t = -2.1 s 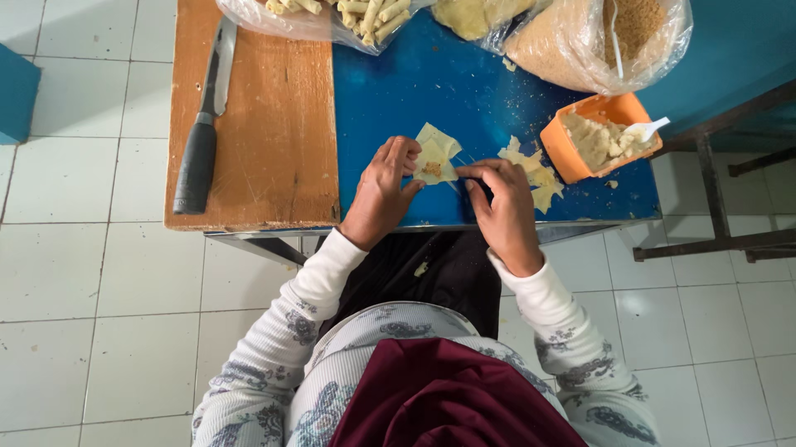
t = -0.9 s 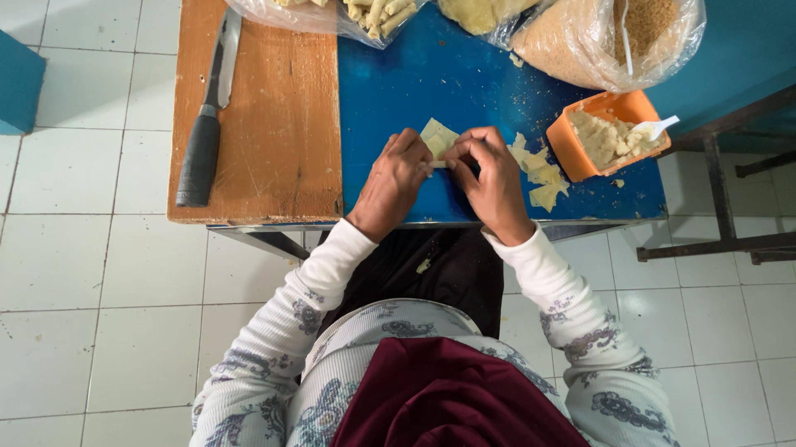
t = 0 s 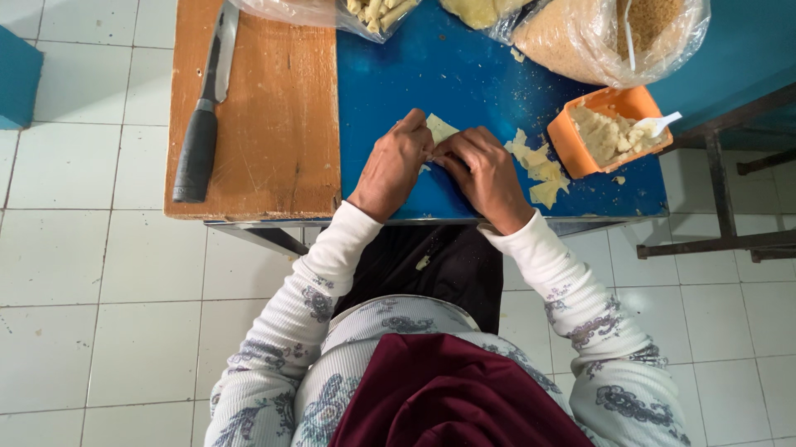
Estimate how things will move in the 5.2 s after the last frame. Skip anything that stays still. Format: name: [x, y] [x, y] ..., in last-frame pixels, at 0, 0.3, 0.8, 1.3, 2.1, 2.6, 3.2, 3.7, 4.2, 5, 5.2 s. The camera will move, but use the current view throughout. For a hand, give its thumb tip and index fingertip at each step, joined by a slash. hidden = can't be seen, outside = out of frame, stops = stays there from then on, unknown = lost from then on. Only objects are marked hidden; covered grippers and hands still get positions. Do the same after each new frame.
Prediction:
pale yellow pastry wrapper: hidden hidden hidden [435, 148] [454, 130] [442, 161] stops
white plastic spoon: [628, 31] [628, 31] [628, 31] [628, 31] [624, 26] [622, 24] [635, 35] [639, 42] [521, 118] [456, 172] [467, 164]
left hand: [427, 150]/[423, 149] [419, 143]/[420, 142] [408, 144]/[409, 133] [419, 147]/[408, 137] [441, 124]/[441, 110] [428, 157]/[428, 135] [409, 163]/[414, 127] [409, 168]/[415, 143] [404, 163]/[404, 136] [414, 161]/[417, 138] [421, 160]/[420, 138]
right hand: [439, 157]/[441, 150] [438, 151]/[439, 143] [446, 158]/[441, 137] [466, 129]/[432, 85] outside/[606, 10] [629, 49]/[635, 54] [673, 68]/[665, 70] [668, 65]/[665, 60] [560, 141]/[552, 133] [492, 182]/[488, 176] [505, 178]/[504, 172]

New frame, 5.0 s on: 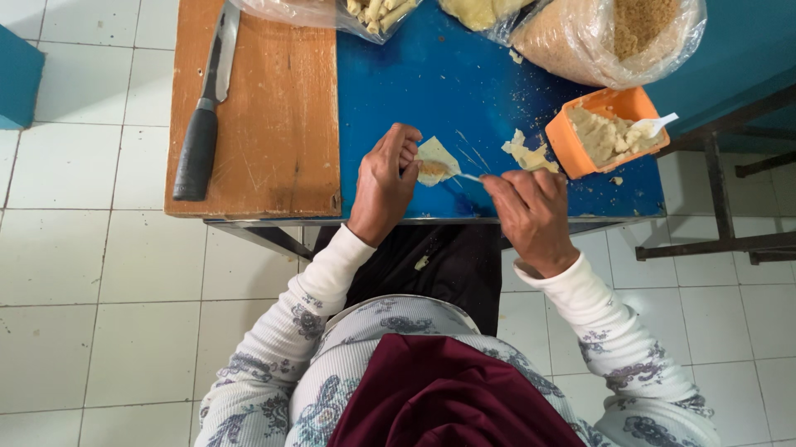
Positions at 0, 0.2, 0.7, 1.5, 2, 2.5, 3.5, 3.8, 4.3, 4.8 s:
pale yellow pastry wrapper: [435, 161] [435, 161] [439, 162] [437, 157] [435, 161] [434, 154] [435, 151] [436, 150] [438, 146] [435, 135]
white plastic spoon: [455, 173] [466, 165] [625, 35] [629, 44] stops
left hand: [414, 161]/[416, 139] [420, 161]/[419, 138] [427, 174]/[428, 153] [435, 186]/[445, 167] [432, 189]/[430, 157] [427, 183]/[430, 164] [426, 159]/[422, 154] [424, 151]/[423, 152] [430, 147]/[429, 145] [413, 155]/[415, 142]
right hand: [491, 183]/[487, 177] [504, 178]/[503, 173] [640, 62]/[634, 58] [456, 160]/[462, 158] [458, 178]/[451, 161] [445, 164]/[447, 158] [436, 167]/[440, 159] [443, 164]/[441, 156] [459, 174]/[439, 148] [448, 154]/[443, 122]

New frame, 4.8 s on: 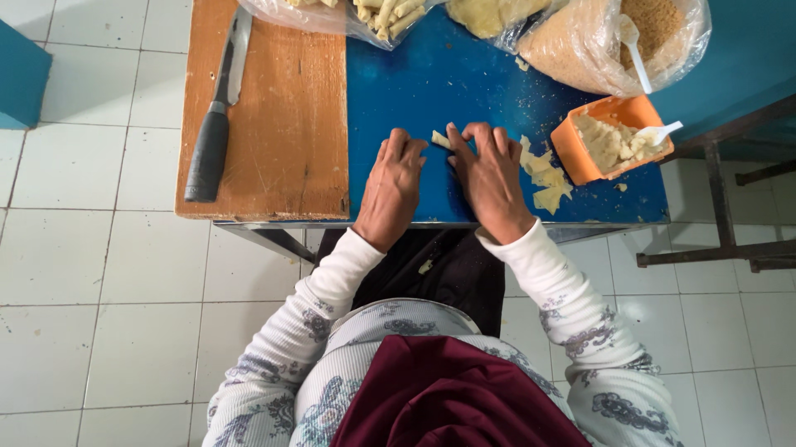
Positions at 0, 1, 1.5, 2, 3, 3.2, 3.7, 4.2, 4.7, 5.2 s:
pale yellow pastry wrapper: [443, 140] [444, 121] hidden hidden hidden hidden hidden hidden hidden hidden
stack of pastry wrappers: hidden hidden hidden hidden hidden hidden hidden outside [496, 103] [426, 143]
left hand: [419, 159]/[420, 147] [419, 162]/[420, 143] [454, 180]/[423, 130] [481, 176]/[490, 166] [454, 184]/[444, 181] [454, 187]/[444, 186] [454, 189]/[444, 189] [454, 183]/[445, 180] [456, 164]/[441, 134] [413, 154]/[417, 156]
right hand: [452, 159]/[448, 127] [461, 130]/[439, 126] outside/[507, 23] [524, 10]/outside outside outside outside outside [523, 86]/[507, 66] [429, 165]/[440, 142]

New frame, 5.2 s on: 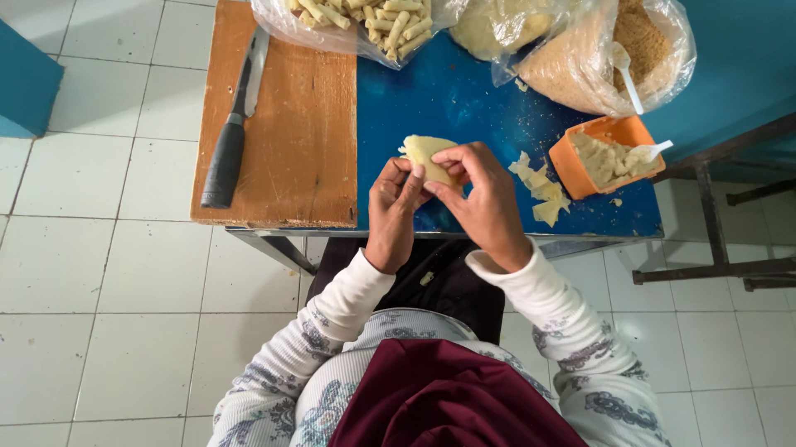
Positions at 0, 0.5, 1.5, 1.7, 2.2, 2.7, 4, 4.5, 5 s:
stack of pastry wrappers: [429, 158] [422, 170] [426, 177] [423, 176] [424, 176] [421, 172] [419, 180] [403, 184] [417, 179]
thin pastry wrapper sheet: hidden hidden hidden hidden hidden hidden [446, 185] [442, 111] [448, 112]
left hand: [416, 167]/[420, 170] [424, 177]/[419, 177] [426, 181]/[419, 181] [435, 181]/[421, 179] [433, 181]/[424, 180] [415, 173]/[419, 171] [422, 184]/[417, 177] [394, 185]/[390, 182] [412, 181]/[405, 173]
right hand: [432, 179]/[443, 157] [434, 183]/[439, 172] [448, 169]/[441, 175] [446, 170]/[439, 176] [442, 171]/[436, 177] [428, 197]/[435, 178] [448, 174]/[443, 175] [454, 127]/[448, 120] [467, 39]/outside

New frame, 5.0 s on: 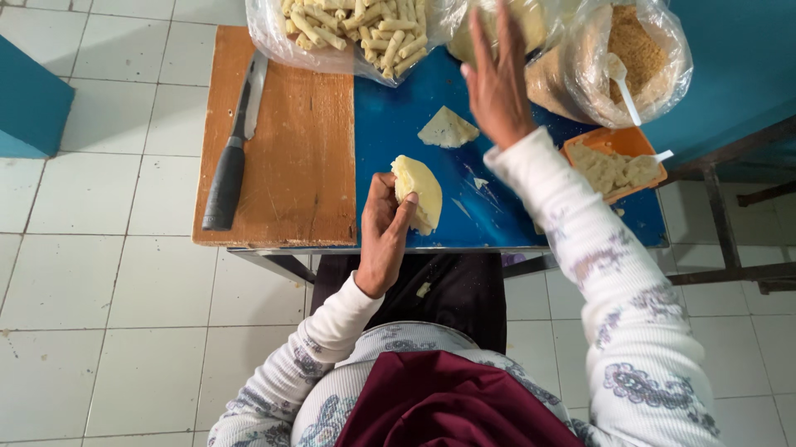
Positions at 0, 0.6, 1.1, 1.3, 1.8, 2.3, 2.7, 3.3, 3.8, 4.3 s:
stack of pastry wrappers: [418, 192] [421, 177] [421, 180] [416, 181] [419, 191] [419, 184] [421, 183] [421, 186] [423, 188] [419, 193]
thin pastry wrapper sheet: hidden hidden hidden [443, 158] [441, 129] [445, 134] stops
thin pastry wrapper sheet: hidden hidden hidden hidden hidden hidden hidden [429, 171] [432, 175] [456, 169]
left hand: [413, 194]/[406, 186] [426, 182]/[411, 176] [419, 184]/[415, 180] [409, 185]/[406, 181] [414, 196]/[403, 183] [414, 192]/[408, 188] [418, 193]/[416, 194] [426, 194]/[411, 185] [432, 196]/[420, 187] [411, 188]/[404, 187]
right hand: [465, 52]/[472, 0] [484, 60]/[486, 61] [439, 178]/[439, 174] [464, 167]/[457, 168] [456, 134]/[450, 133] [450, 152]/[448, 137] [435, 182]/[437, 175] [443, 188]/[439, 187] [444, 186]/[438, 188] [480, 155]/[475, 156]

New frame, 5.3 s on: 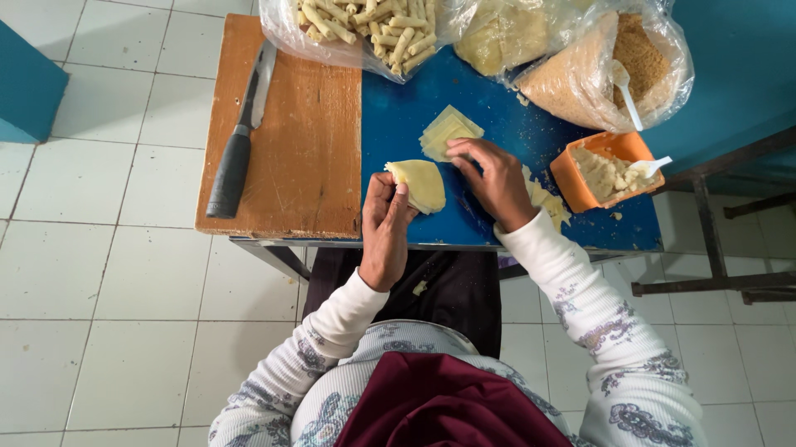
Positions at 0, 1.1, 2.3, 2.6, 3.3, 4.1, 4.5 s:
thin pastry wrapper sheet: hidden hidden hidden [427, 179] [475, 164] [450, 167] [453, 164]
left hand: [400, 183]/[404, 179] [395, 183]/[397, 184] [403, 185]/[414, 184] [423, 194]/[410, 187] [406, 191]/[397, 189] [409, 189]/[406, 188] [412, 192]/[416, 195]
right hand: [453, 156]/[451, 150] [459, 142]/[458, 140] [432, 189]/[436, 181] [440, 191]/[433, 193] [499, 146]/[490, 144] [451, 186]/[448, 168] [435, 195]/[436, 187]

